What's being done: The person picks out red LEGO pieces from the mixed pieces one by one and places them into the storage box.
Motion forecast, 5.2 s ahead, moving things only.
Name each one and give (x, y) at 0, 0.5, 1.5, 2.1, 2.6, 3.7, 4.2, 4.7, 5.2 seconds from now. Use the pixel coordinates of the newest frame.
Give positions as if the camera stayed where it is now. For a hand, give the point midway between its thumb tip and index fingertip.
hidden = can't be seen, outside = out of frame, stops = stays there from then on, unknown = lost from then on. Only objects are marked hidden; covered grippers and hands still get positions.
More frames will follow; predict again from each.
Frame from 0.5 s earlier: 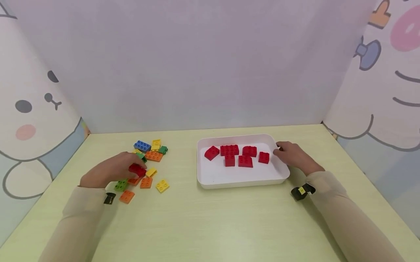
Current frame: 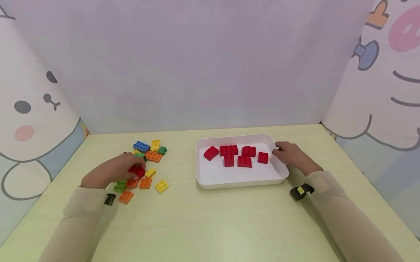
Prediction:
long red LEGO brick: (137, 171) (139, 163) (163, 151) (185, 147) (194, 147) (224, 140) (237, 145) (247, 158) (242, 169)
left hand: (147, 174) (152, 167) (175, 155) (197, 151) (206, 152) (234, 145) (248, 149) (254, 163) (251, 171)

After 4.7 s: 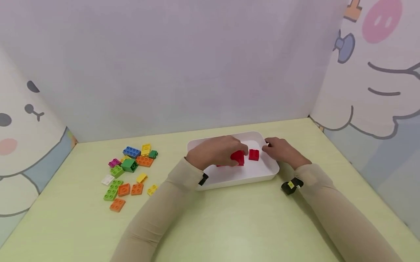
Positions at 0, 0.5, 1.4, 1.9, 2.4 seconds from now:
long red LEGO brick: (237, 156) (233, 167) (232, 173) stops
left hand: (245, 161) (242, 169) (243, 176) (243, 177) (244, 157)

